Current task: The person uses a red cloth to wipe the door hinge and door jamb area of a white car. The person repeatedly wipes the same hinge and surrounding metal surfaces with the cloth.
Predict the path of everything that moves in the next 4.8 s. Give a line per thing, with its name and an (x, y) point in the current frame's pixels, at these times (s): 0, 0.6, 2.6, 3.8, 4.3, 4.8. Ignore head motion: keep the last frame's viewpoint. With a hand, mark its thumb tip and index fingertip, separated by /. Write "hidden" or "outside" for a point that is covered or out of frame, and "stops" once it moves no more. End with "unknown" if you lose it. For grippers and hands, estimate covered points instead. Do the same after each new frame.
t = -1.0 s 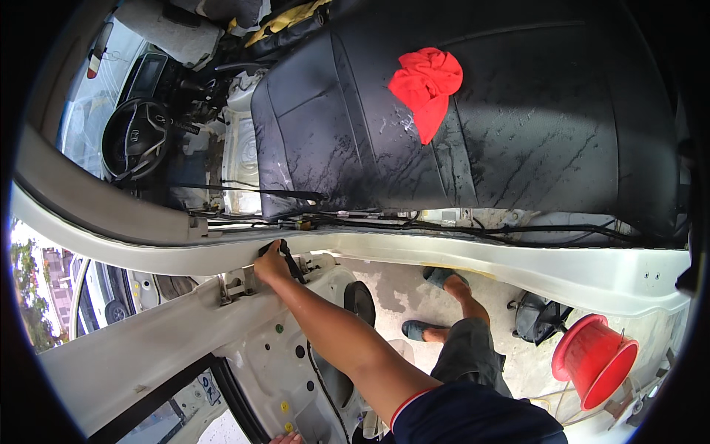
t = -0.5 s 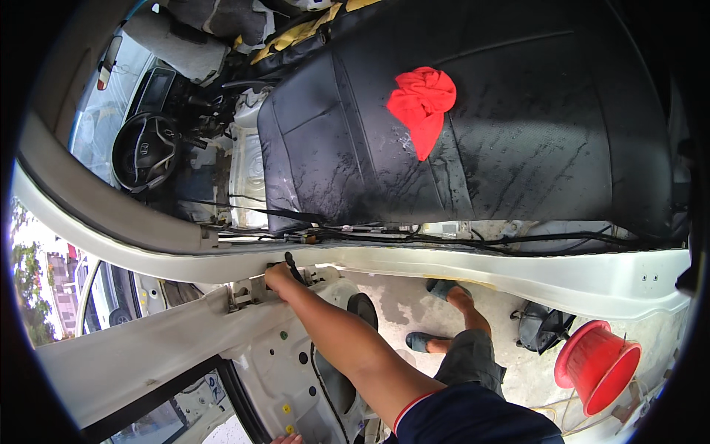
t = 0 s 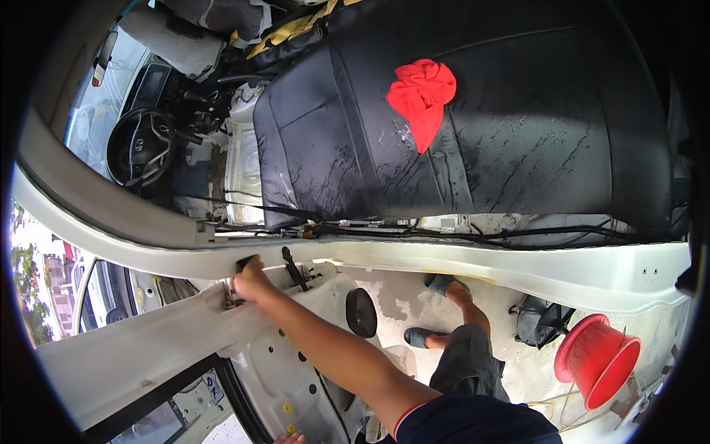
red cloth: (422, 99) (422, 99) (289, 248) (277, 256) (430, 105) (429, 112)
dark sandpaper piece: (245, 264) (273, 268) hidden (509, 258) (520, 106) (348, 242)
left hand: outside/(303, 438) outside/(303, 440) (293, 249)/(284, 257) (296, 258)/(280, 254) (474, 131)/(425, 112) (354, 248)/(337, 246)
right hand: (243, 275)/(259, 256) (279, 272)/(266, 264) (541, 291)/(537, 291) (531, 256)/(532, 257) (538, 119)/(520, 79) (447, 248)/(419, 225)

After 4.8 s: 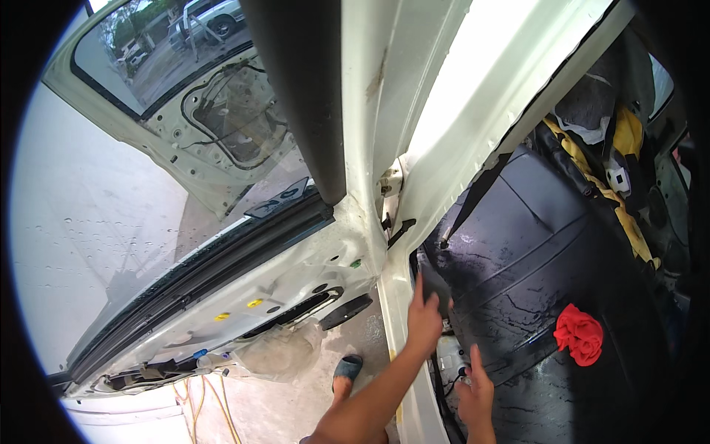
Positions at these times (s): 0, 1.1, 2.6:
red cloth: (579, 334) (579, 334) (559, 339)
dark sandpaper piece: (435, 286) (435, 213) (450, 196)
left hand: (434, 296)/(425, 274) (465, 233)/(429, 200) (487, 234)/(439, 192)
right hand: (459, 384)/(472, 351) (471, 427)/(478, 410) (564, 327)/(572, 314)

